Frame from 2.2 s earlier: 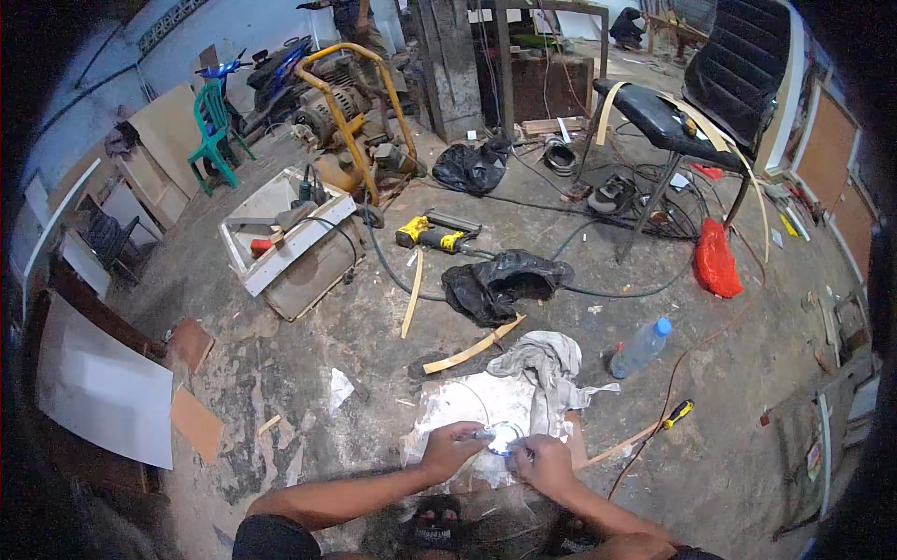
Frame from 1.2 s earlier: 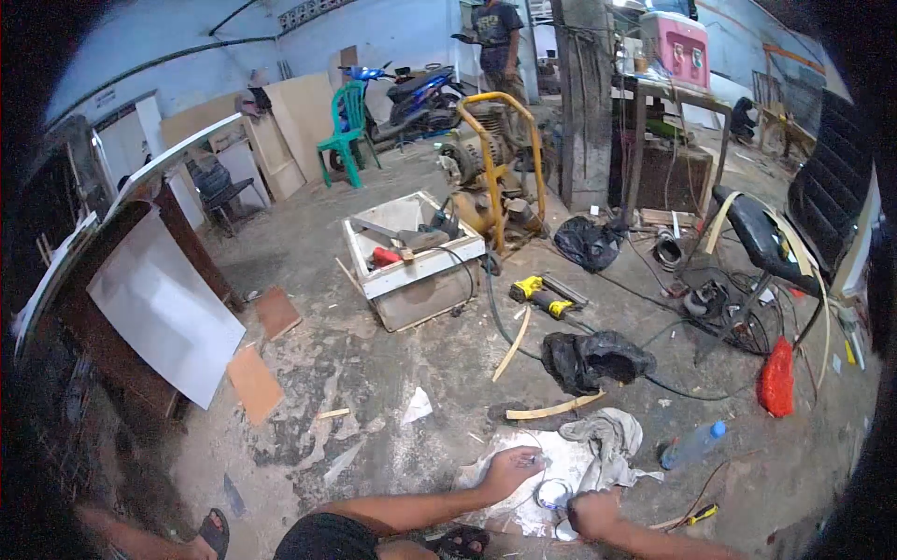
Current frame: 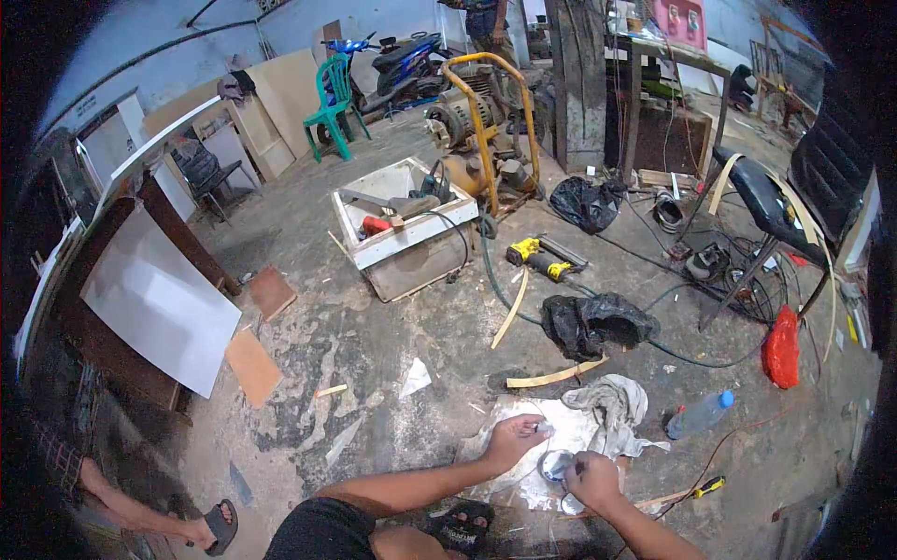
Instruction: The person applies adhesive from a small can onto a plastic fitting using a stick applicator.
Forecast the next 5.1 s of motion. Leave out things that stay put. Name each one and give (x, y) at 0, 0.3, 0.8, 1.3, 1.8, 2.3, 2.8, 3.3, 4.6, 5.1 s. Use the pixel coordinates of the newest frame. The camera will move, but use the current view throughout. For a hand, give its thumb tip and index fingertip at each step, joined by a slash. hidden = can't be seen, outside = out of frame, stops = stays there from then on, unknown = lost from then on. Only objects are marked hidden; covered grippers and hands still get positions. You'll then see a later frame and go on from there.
small grey plastic fitting: (542, 428) (542, 427) (542, 423) (543, 422) (540, 420) (537, 405) (537, 401) (537, 396) (539, 436) (542, 431)
flat white-coated wooden stick: (562, 473) (564, 473) (562, 473) (561, 470) (562, 469) (560, 470) (561, 470) (560, 470) (569, 455) (582, 452)
left hand: (546, 435)/(544, 420) (547, 434)/(544, 420) (545, 431)/(542, 416) (547, 427)/(544, 414) (546, 427)/(543, 412) (542, 413)/(537, 397) (541, 410)/(538, 394) (538, 404)/(536, 391) (541, 445)/(540, 431) (543, 440)/(542, 427)
right hand: (569, 469)/(575, 469) (572, 471)/(582, 470) (570, 475)/(575, 475) (566, 473)/(572, 475) (565, 468)/(572, 470) (566, 469)/(572, 469) (567, 474)/(572, 472) (567, 472)/(571, 474) (584, 457)/(585, 459) (604, 450)/(604, 457)

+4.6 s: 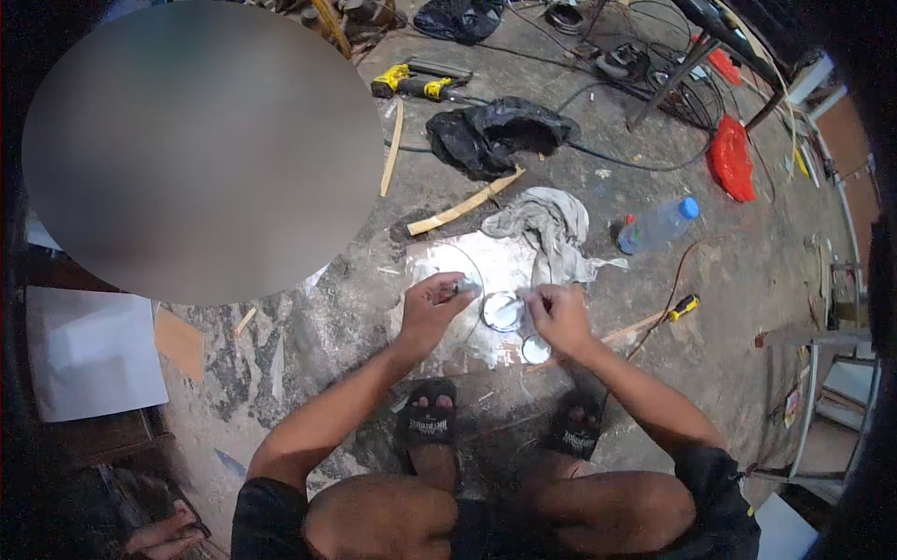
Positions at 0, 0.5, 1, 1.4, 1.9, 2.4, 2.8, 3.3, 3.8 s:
small grey plastic fitting: (464, 287) (465, 280) (463, 279) (462, 279) (467, 276) (491, 292) (503, 312) stops
flat white-coated wooden stick: (510, 301) (523, 295) (530, 297) (537, 299) (549, 293) (558, 288) (553, 298) stops
left hand: (469, 299)/(464, 280) (470, 292)/(464, 275) (468, 290)/(463, 271) (468, 288)/(462, 271) (473, 286)/(465, 269) (490, 311)/(487, 286) (503, 331)/(495, 305) (507, 329)/(505, 304) (510, 327)/(507, 301)
right hand: (530, 300)/(531, 302) (552, 288)/(554, 296) (558, 288)/(560, 299) (569, 292)/(564, 303) (585, 289)/(578, 295) (603, 288)/(598, 293) (600, 294)/(595, 299) (595, 299)/(592, 302) (599, 302)/(599, 300)

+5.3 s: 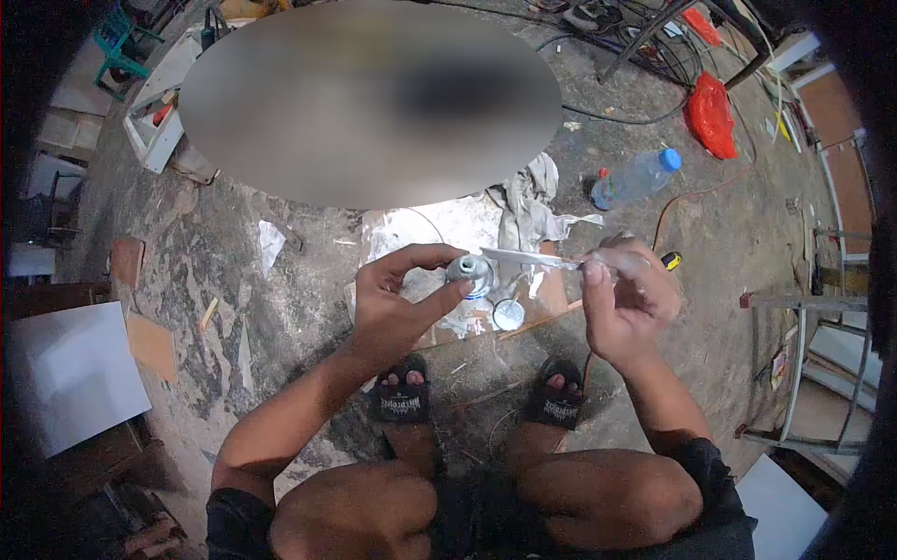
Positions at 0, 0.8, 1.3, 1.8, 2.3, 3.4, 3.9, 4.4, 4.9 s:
small grey plastic fitting: (464, 267) (440, 264) (439, 252) (442, 233) (440, 259) (441, 254) (424, 226) (420, 233) (429, 270)
flat white-coated wooden stick: (530, 258) (479, 272) (475, 275) (477, 272) hidden (478, 286) (475, 289) (479, 272) (498, 265)
left hand: (463, 290)/(461, 258) (441, 285)/(434, 256) (441, 271)/(432, 247) (437, 254)/(427, 227) (446, 279)/(442, 250) (443, 273)/(431, 247) (434, 247)/(420, 221) (426, 254)/(417, 224) (428, 283)/(424, 264)
right hand: (589, 263)/(588, 258) (487, 279)/(495, 280) (484, 292)/(484, 285) (487, 289)/(490, 283) (491, 278)/(495, 273) (488, 291)/(488, 291) (489, 294)/(487, 297) (496, 273)/(497, 271) (535, 259)/(535, 262)

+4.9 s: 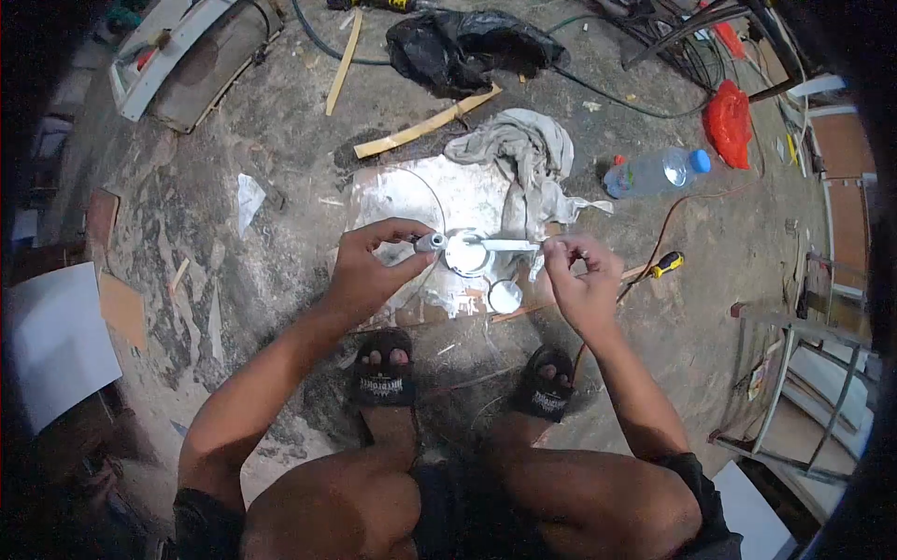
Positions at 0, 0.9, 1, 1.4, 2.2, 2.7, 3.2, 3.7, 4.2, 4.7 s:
small grey plastic fitting: (430, 244) (450, 239) (454, 240) (467, 249) stops
flat white-coated wooden stick: (510, 245) (544, 242) (547, 242) (537, 244) (538, 247) (538, 245) (538, 245) (539, 246) (536, 246) (531, 259)
left hand: (429, 258)/(425, 236) (445, 254)/(444, 230) (450, 258)/(449, 233) (460, 263)/(463, 236) (465, 268)/(469, 237) stops
right hand: (553, 244)/(552, 247) (600, 242)/(595, 248) (608, 244)/(602, 246) (602, 247)/(598, 245) (603, 252)/(600, 248) (603, 251)/(601, 247) (604, 251)/(605, 250) (605, 253)/(605, 249) (602, 257)/(603, 253) (594, 275)/(598, 269)

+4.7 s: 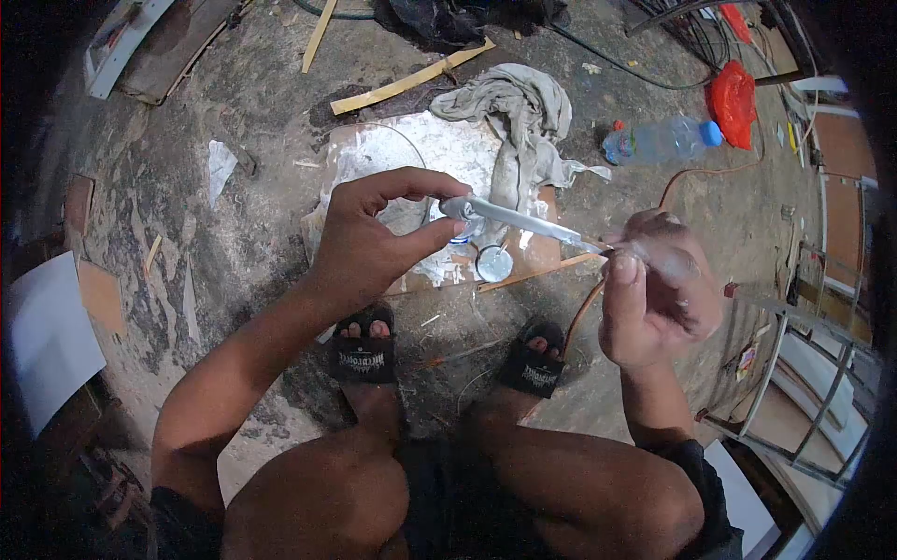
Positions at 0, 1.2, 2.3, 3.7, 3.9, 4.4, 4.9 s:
flat white-coated wooden stick: (535, 225) (529, 226) (544, 247) (545, 248) (546, 248) (532, 246) (545, 223)
right hand: (612, 248)/(617, 241) (603, 261)/(610, 251) (619, 280)/(622, 265) (620, 284)/(618, 264) (623, 287)/(621, 268) (603, 279)/(608, 264) (589, 242)/(596, 242)

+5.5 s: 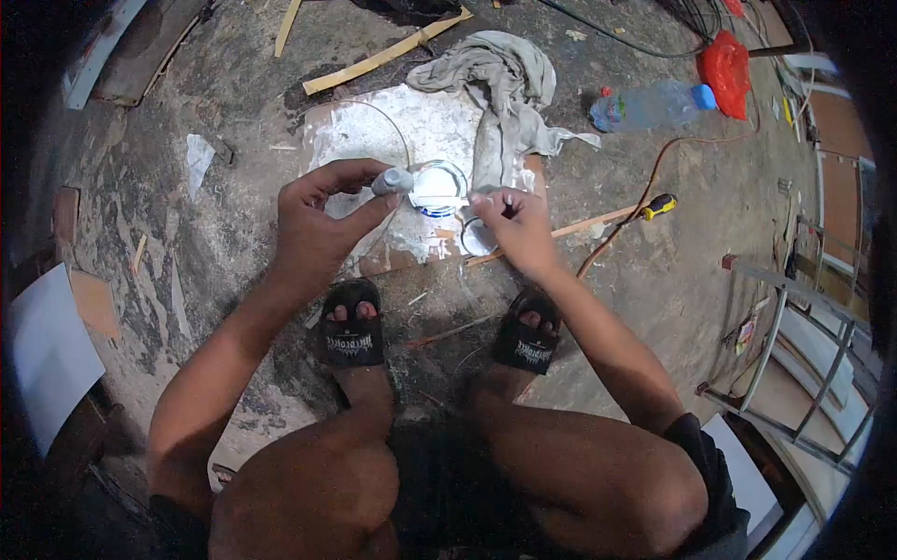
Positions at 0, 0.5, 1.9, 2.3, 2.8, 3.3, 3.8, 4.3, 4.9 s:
small grey plastic fitting: (392, 182) (406, 194) (448, 222) (453, 227) (450, 222) (458, 228) (453, 226) (446, 223) (419, 222)
flat white-coated wooden stick: (443, 202) (465, 202) stops
thin small stick: hidden (488, 217) (472, 241) (474, 238) (504, 247) (480, 236) (507, 257) (523, 214) hidden
left hand: (392, 202)/(387, 174) (402, 211)/(398, 185) (430, 239)/(443, 207) (433, 241)/(448, 212) (432, 237)/(443, 204) (439, 241)/(450, 211) (438, 236)/(447, 208) (429, 236)/(438, 207) (408, 236)/(411, 207)
right hand: (479, 200)/(488, 218) (516, 227)/(509, 216) (519, 271)/(501, 247) (512, 260)/(515, 252) (548, 275)/(576, 285) (515, 268)/(518, 262) (564, 287)/(580, 306) (574, 240)/(594, 253) (509, 202)/(509, 183)

